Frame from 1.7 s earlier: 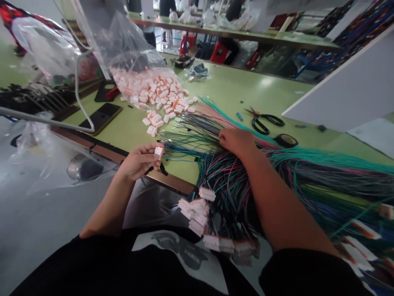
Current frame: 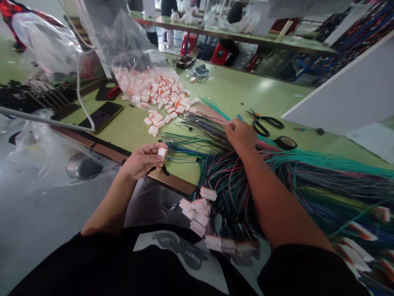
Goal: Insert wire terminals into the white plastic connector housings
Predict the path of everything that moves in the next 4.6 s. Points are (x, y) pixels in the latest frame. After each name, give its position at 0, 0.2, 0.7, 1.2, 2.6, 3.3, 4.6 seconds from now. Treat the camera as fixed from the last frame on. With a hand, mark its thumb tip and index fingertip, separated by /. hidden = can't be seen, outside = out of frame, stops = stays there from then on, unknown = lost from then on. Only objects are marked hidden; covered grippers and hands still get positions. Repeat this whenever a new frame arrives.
white and orange connector housing: (163, 152) (162, 151) (165, 148) (167, 148) (169, 150) (164, 147) (164, 143)
thin dark wire: (227, 126) (214, 122) (180, 145) (173, 149) (177, 152) (172, 150) hidden
left hand: (164, 159)/(167, 148) (165, 157)/(166, 147) (170, 154)/(169, 143) (170, 155)/(170, 143) (175, 155)/(173, 145) (173, 148)/(168, 143) (175, 145)/(168, 142)
right hand: (229, 126)/(225, 126) (216, 124)/(212, 124) (183, 144)/(179, 148) (172, 148)/(168, 154) (180, 152)/(179, 156) (172, 158)/(170, 150) (225, 134)/(220, 136)

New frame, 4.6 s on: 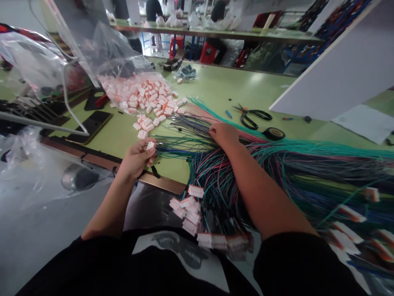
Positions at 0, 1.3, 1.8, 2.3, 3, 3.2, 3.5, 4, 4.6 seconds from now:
thin dark wire: hidden (240, 115) (228, 123) (161, 148) (165, 150) (164, 150) (163, 152) hidden hidden
right hand: (214, 131)/(210, 134) (234, 116)/(234, 123) (226, 120)/(228, 127) (163, 150)/(160, 151) (170, 149)/(172, 154) (169, 150)/(169, 154) (166, 150)/(168, 156) (204, 123)/(201, 127) (227, 131)/(225, 132)

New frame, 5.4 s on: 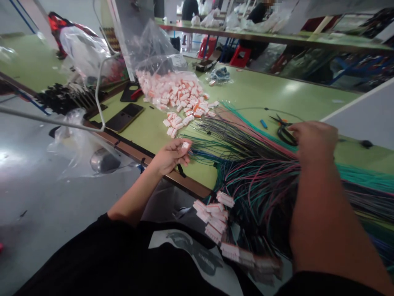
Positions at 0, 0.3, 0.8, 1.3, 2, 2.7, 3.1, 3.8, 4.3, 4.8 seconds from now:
thin gray wire: (284, 122) (263, 123) (196, 148) (199, 151) (197, 152) (195, 153) hidden hidden hidden hidden
thin pink wire: hidden hidden hidden hidden hidden hidden hidden (268, 142) (259, 130) (204, 149)
right hand: (283, 130)/(274, 127) (265, 125)/(263, 131) (199, 152)/(193, 150) (205, 150)/(204, 155) (201, 152)/(200, 157) (199, 151)/(199, 158) (206, 141)/(204, 145) (270, 143)/(266, 145) (263, 131)/(261, 128) (207, 148)/(204, 151)

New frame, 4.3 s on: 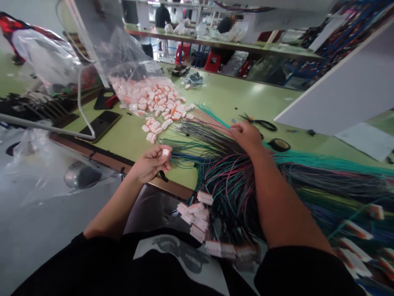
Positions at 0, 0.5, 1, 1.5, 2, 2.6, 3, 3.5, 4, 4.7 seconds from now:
thin pink wire: (230, 127) (182, 150) (176, 152) (176, 154) (177, 155) hidden hidden hidden hidden hidden
thin teal wire: hidden hidden hidden hidden hidden hidden hidden hidden (233, 132) (195, 142)
left hand: (171, 157)/(171, 150) (171, 156)/(171, 149) (172, 156)/(171, 149) (173, 157)/(172, 150) (179, 160)/(178, 153) (170, 151)/(164, 147) stops
right hand: (234, 128)/(232, 126) (185, 149)/(183, 152) (181, 152)/(180, 157) (180, 152)/(181, 159) (177, 153)/(176, 160) (255, 138)/(250, 138) (266, 134)/(263, 131) (261, 136)/(256, 133) (241, 130)/(239, 130) (197, 145)/(195, 144)

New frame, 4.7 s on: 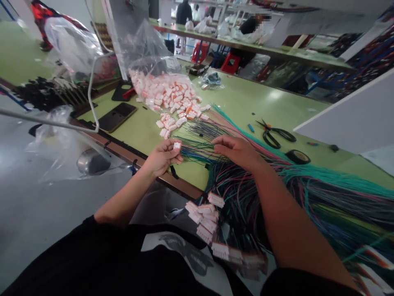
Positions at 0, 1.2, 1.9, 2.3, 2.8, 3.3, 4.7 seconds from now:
white and orange connector housing: (177, 146) (180, 149) (183, 152) (183, 151) (184, 151) (207, 131) (245, 126)
thin teal wire: (211, 143) (190, 150) (189, 154) (190, 153) (190, 153) hidden hidden
left hand: (184, 149)/(181, 143) (186, 153)/(184, 147) (191, 158)/(188, 151) (188, 156)/(188, 149) (190, 156)/(189, 150) (205, 136)/(214, 126) (229, 146)/(233, 148)
right hand: (212, 147)/(210, 146) (194, 149)/(192, 154) (192, 151)/(192, 158) (194, 151)/(191, 156) (194, 150)/(191, 155) (200, 149)/(204, 162) (245, 123)/(244, 128)

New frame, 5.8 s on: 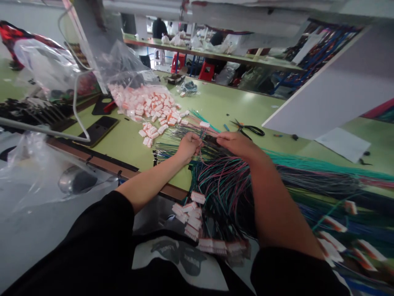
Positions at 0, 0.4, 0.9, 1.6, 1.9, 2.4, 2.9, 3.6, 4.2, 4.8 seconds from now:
white and orange connector housing: (204, 125) (209, 124) (209, 123) (210, 122) (216, 123) (221, 125) (216, 127) (210, 126) (198, 121) (204, 206)
black tape roll: (212, 141) (209, 140) (210, 140) (205, 134) (205, 125) (202, 129) (212, 145) (207, 146) hidden hidden
right hand: (217, 139)/(214, 143) (210, 140)/(211, 145) (212, 138)/(211, 147) (203, 139)/(199, 138) (206, 134)/(202, 132) (211, 128)/(209, 129) (207, 130)/(209, 132) (202, 138)/(202, 146) unknown

